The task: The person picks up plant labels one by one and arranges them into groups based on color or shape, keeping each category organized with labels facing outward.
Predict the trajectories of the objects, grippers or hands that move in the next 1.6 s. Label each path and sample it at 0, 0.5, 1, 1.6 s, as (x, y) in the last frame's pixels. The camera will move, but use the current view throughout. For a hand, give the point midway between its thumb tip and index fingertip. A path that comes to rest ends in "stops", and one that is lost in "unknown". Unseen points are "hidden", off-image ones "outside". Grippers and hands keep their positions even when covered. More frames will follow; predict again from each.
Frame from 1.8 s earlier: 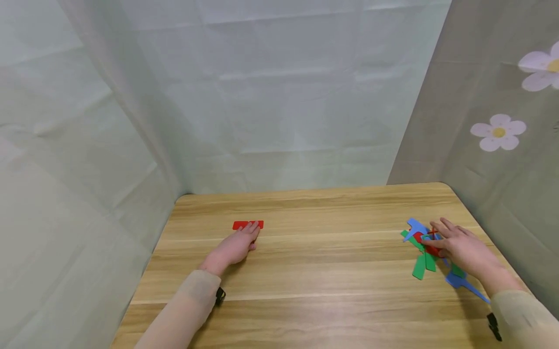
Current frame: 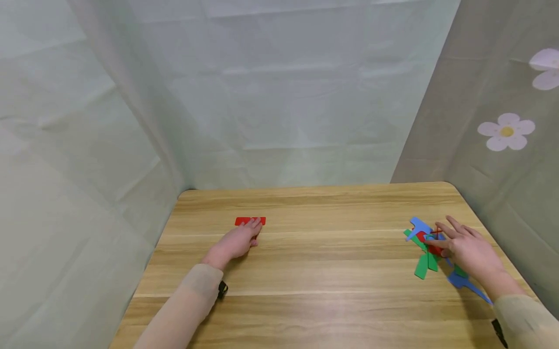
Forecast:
red T-shaped plant label: (437, 249) (448, 255) (442, 234) (388, 216)
right hand: (428, 249) (440, 253) (443, 236) (390, 218)

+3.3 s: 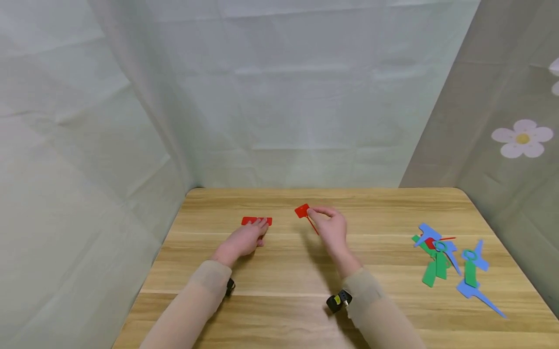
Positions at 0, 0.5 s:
red T-shaped plant label: (304, 212) (290, 219)
right hand: (299, 210) (286, 216)

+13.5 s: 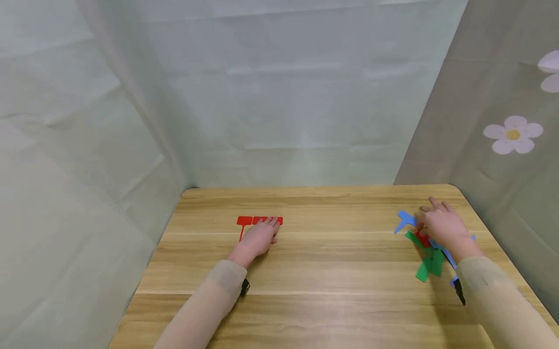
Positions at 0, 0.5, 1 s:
red T-shaped plant label: (423, 236) (415, 221) (396, 212)
right hand: (412, 235) (411, 220) (393, 210)

